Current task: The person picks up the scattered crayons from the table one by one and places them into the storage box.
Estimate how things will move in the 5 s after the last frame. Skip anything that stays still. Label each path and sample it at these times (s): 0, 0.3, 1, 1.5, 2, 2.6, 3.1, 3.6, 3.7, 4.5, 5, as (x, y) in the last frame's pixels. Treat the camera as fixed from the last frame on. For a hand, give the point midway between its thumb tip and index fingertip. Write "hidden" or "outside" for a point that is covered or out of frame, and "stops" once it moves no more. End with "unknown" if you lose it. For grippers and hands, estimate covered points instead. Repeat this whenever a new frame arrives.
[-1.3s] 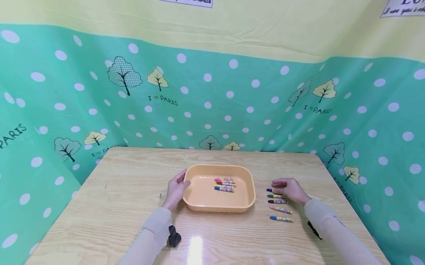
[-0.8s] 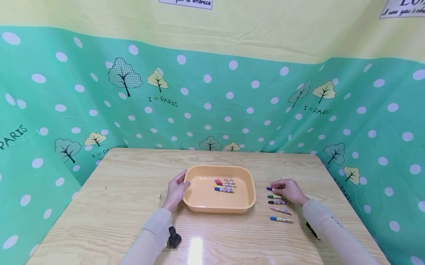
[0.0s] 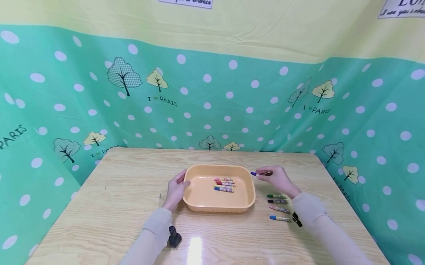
purple crayon: (260, 174) (246, 175) (223, 185) (223, 189) (223, 199) hidden hidden hidden hidden hidden hidden
right hand: (255, 174) (241, 177) (217, 187) (215, 189) (215, 186) (222, 182) (252, 180) (272, 189) (272, 191) (272, 195) (271, 189)

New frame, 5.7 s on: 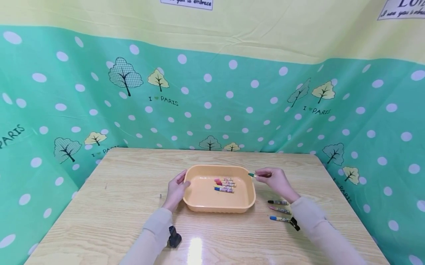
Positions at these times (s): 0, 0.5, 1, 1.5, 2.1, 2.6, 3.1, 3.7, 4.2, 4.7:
green crayon: (257, 176) (239, 180) (230, 184) (224, 186) (222, 196) (220, 203) stops
right hand: (254, 176) (236, 181) (226, 184) (219, 187) (217, 189) (217, 187) (225, 182) (257, 179) (273, 192) (275, 200)

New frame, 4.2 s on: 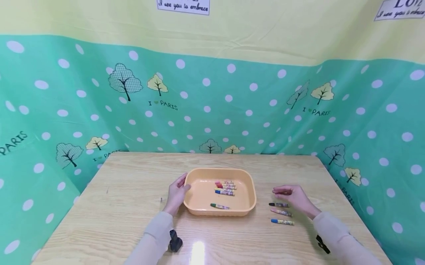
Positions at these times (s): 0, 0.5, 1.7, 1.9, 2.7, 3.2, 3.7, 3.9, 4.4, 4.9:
black crayon: (278, 205) (279, 204) (274, 188) (265, 182) (230, 184) (226, 187) (221, 204) stops
right hand: (274, 195) (276, 202) (272, 188) (263, 182) (228, 183) (223, 188) (220, 190) (219, 187) (237, 184) (265, 197)

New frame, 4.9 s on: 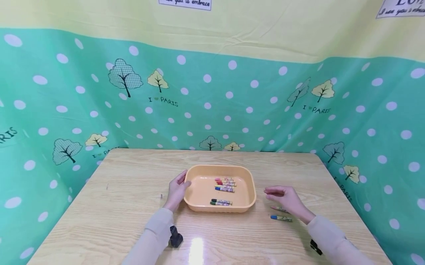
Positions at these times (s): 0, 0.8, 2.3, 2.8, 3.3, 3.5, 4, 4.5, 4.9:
peach crayon: (280, 209) (280, 209) (231, 183) (225, 187) (224, 193) stops
right hand: (265, 194) (274, 207) (230, 185) (217, 188) (218, 188) (218, 184) (238, 181) (268, 193) (275, 207)

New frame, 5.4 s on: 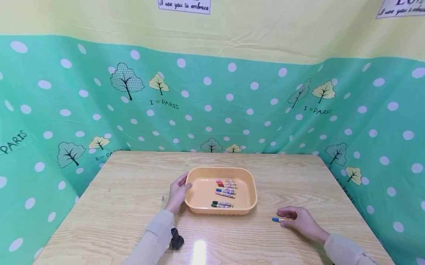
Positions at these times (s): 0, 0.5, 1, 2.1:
light blue crayon: (282, 220) (281, 216) (264, 192) (226, 192)
right hand: (277, 218) (276, 215) (260, 192) (222, 191)

